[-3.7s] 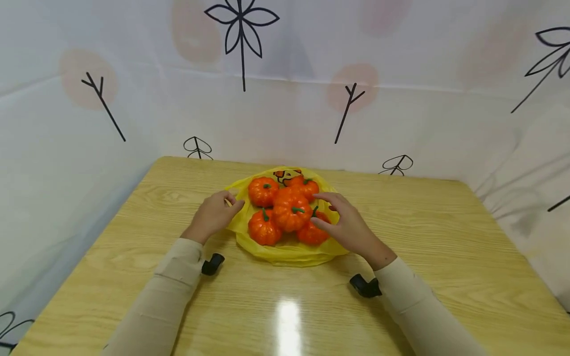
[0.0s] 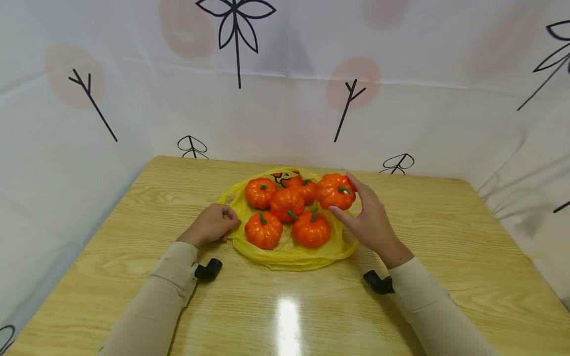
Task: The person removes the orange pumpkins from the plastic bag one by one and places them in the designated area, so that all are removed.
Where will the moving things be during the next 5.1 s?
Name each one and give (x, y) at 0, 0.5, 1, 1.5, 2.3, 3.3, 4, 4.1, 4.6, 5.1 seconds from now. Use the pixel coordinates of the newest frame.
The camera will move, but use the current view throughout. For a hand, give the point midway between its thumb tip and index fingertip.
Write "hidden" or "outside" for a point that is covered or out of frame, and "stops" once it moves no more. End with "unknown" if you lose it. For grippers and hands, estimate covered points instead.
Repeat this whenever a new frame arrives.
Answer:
small orange pumpkin: (336, 193) (343, 193) (351, 195) (357, 197) (363, 203) stops
right hand: (347, 192) (354, 191) (362, 192) (368, 192) (375, 197) (376, 202) (379, 201) (379, 200) (382, 192) (368, 194)

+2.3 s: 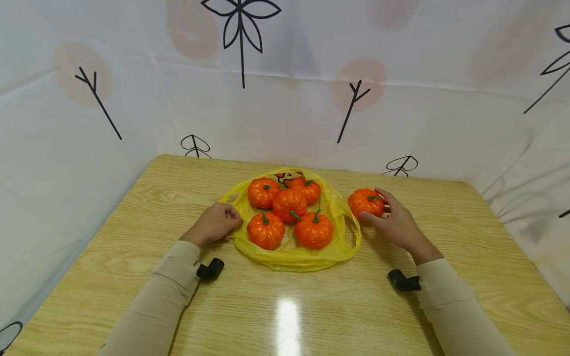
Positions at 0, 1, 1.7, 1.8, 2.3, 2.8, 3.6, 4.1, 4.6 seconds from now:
right hand: (378, 199) (379, 203) (382, 202) (382, 202) (385, 193) (371, 196) (348, 208) (333, 218) (319, 225)

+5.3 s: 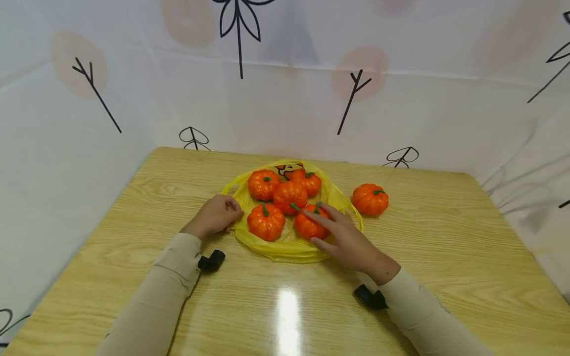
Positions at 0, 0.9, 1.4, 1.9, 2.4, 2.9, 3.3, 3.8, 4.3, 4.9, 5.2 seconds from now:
small orange pumpkin: (313, 222) (312, 224) (312, 225) (312, 228) (314, 231) (319, 232) (323, 230) (325, 220) (338, 201) (369, 184) (390, 183)
right hand: (315, 228) (316, 229) (317, 230) (317, 233) (319, 235) (325, 235) (328, 232) (332, 224) (346, 206) (377, 190) (399, 183)

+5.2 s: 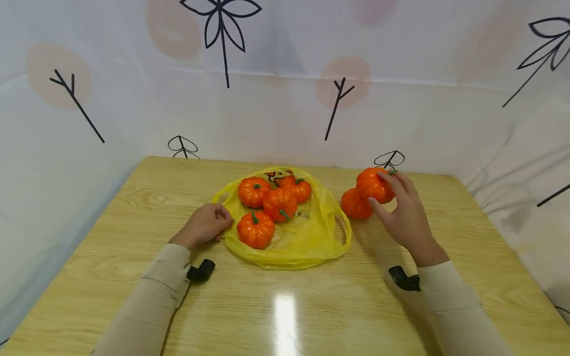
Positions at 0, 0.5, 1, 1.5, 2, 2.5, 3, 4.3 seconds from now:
small orange pumpkin: (376, 186) (394, 188) (395, 197) (393, 203) (391, 206) stops
right hand: (384, 186) (403, 189) (405, 196) (401, 201) (398, 204) (397, 205) (401, 201) (342, 209)

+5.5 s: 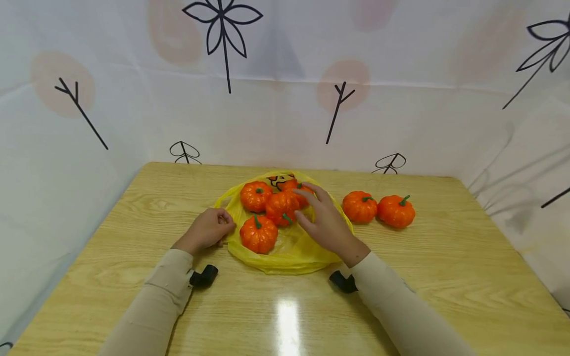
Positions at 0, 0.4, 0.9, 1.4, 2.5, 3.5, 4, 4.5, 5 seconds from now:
small orange pumpkin: (282, 209) (282, 209) (284, 212) (285, 214) (296, 214) (334, 212) (351, 213) (373, 209) (403, 197)
right hand: (301, 203) (293, 207) (293, 213) (292, 208) (301, 212) (342, 206) (360, 206) (385, 201) (423, 188)

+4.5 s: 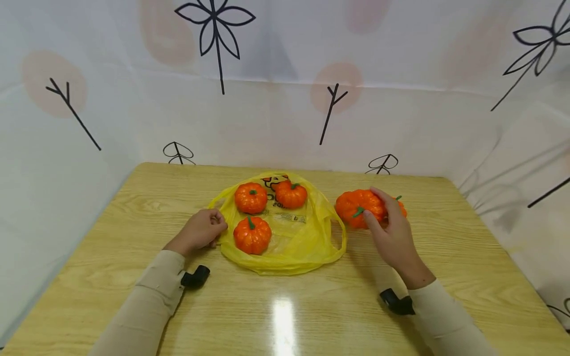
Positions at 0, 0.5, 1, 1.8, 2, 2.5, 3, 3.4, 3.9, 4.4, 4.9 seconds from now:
small orange pumpkin: (365, 209) (394, 197) (421, 193) (436, 203) (430, 207) (422, 211) stops
right hand: (377, 201) (414, 188) (443, 186) (459, 197) (451, 200) (440, 204) (442, 205) (443, 206) (448, 195) (390, 193) (334, 200)

